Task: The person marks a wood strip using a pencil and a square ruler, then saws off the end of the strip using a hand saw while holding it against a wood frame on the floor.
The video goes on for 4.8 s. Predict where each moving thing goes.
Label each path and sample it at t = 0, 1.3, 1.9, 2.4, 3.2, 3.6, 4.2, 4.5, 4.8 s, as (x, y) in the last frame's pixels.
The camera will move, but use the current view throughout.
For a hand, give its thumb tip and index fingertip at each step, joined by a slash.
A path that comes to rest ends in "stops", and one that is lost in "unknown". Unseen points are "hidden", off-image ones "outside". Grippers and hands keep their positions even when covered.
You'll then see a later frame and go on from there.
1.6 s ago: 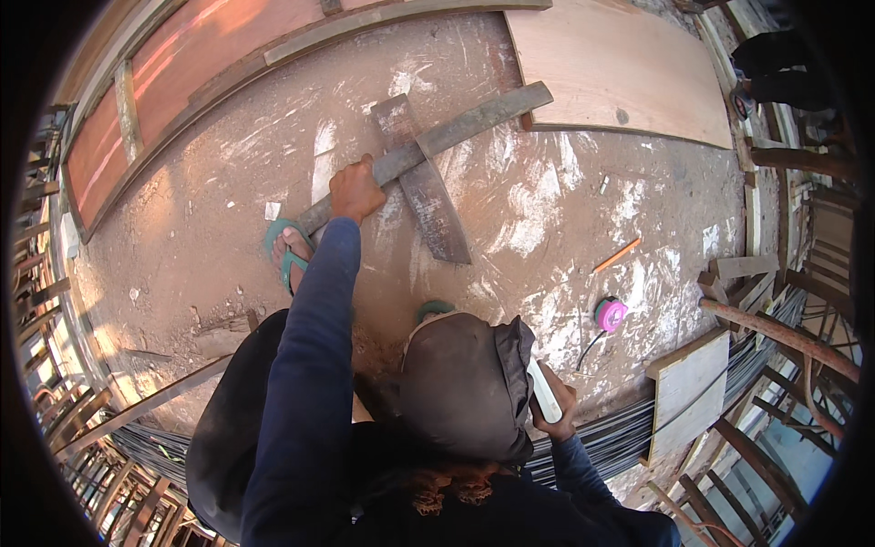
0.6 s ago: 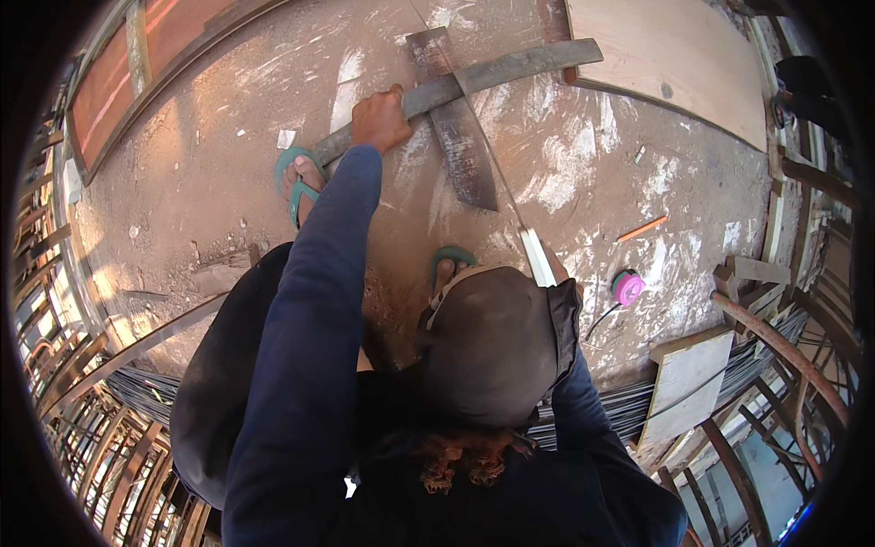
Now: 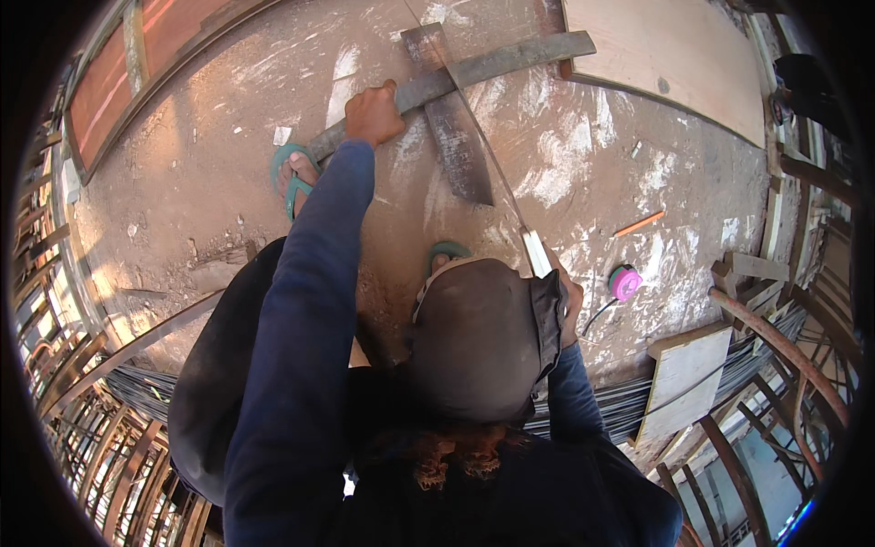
hand saw with white handle: (498, 170) (497, 211) (490, 171) (485, 146) (483, 134) (479, 160) (485, 157) (518, 185) (521, 189)
long gray wood strip: (421, 90) (418, 102) (422, 94) (424, 92) (426, 85) (417, 99) (418, 76) (440, 93) (444, 94)
left hand: (393, 116)/(393, 94) (390, 127)/(387, 104) (390, 121)/(391, 97) (391, 116)/(392, 91) (395, 114)/(395, 91) (388, 126)/(387, 99) (383, 106)/(383, 87) (411, 115)/(411, 87) (415, 119)/(412, 87)
right hand: (533, 302)/(545, 260) (516, 310)/(534, 264) (526, 289)/(535, 250) (510, 256)/(523, 219) (514, 251)/(525, 209) (519, 286)/(528, 244) (522, 287)/(537, 243) (546, 296)/(558, 254) (549, 288)/(562, 253)

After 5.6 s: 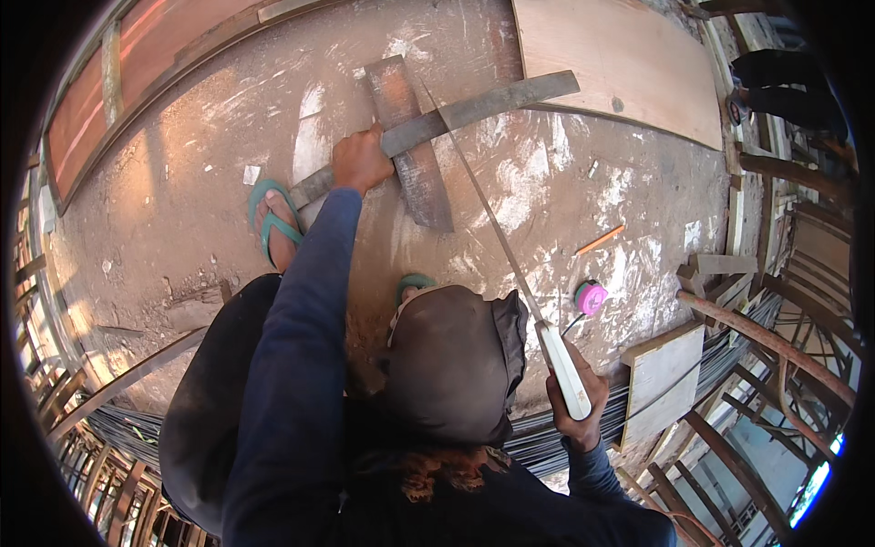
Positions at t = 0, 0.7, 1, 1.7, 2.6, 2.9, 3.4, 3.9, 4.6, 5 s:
hand saw with white handle: (511, 260) (480, 215) (462, 167) (512, 271) (480, 211) (499, 259) (497, 241) (466, 177) (502, 257) (509, 251)
long gray wood strip: (412, 133) (409, 132) (402, 139) (403, 132) (404, 132) (408, 133) (406, 133) (411, 135) (410, 136) (361, 132)
left hand: (379, 156)/(378, 137) (376, 166)/(376, 141) (379, 164)/(380, 140) (374, 156)/(373, 135) (370, 157)/(372, 136) (373, 158)/(376, 133) (373, 159)/(375, 135) (379, 159)/(382, 133) (378, 161)/(379, 136) (363, 143)/(357, 123)
right hand: (554, 368)/(561, 327) (509, 335)/(519, 290) (494, 275)/(506, 228) (541, 360)/(547, 322) (517, 320)/(524, 282) (537, 371)/(544, 336) (535, 346)/(542, 308) (503, 280)/(508, 240) (541, 376)/(548, 337) (552, 373)/(564, 342)

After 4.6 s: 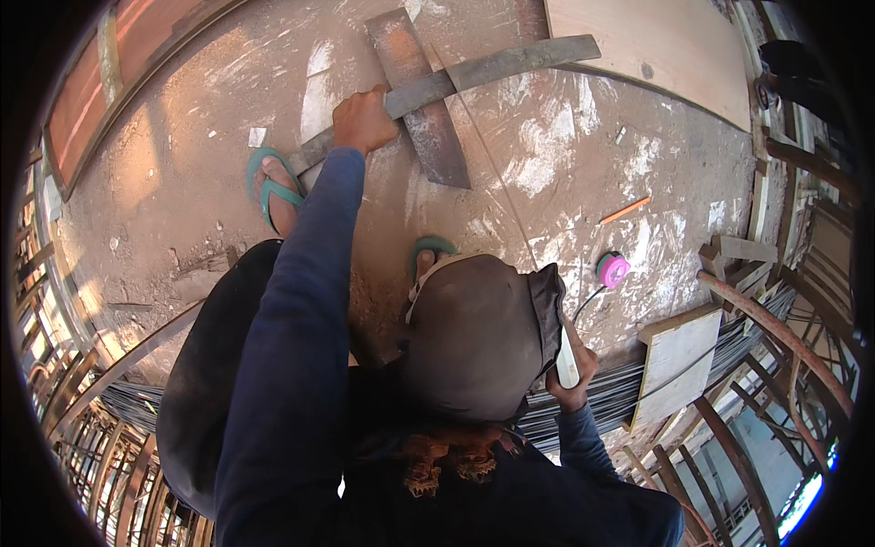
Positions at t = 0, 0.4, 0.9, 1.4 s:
hand saw with white handle: (517, 222) (524, 216) (544, 196) (608, 206)
long gray wood strip: (417, 93) (365, 91) (352, 18) outside
left hand: (383, 120)/(384, 94) (367, 101)/(360, 81) (388, 22)/outside unknown
right hand: (555, 352)/(564, 311) (566, 349)/(581, 316) (548, 330)/(567, 301) (538, 291)/(577, 269)

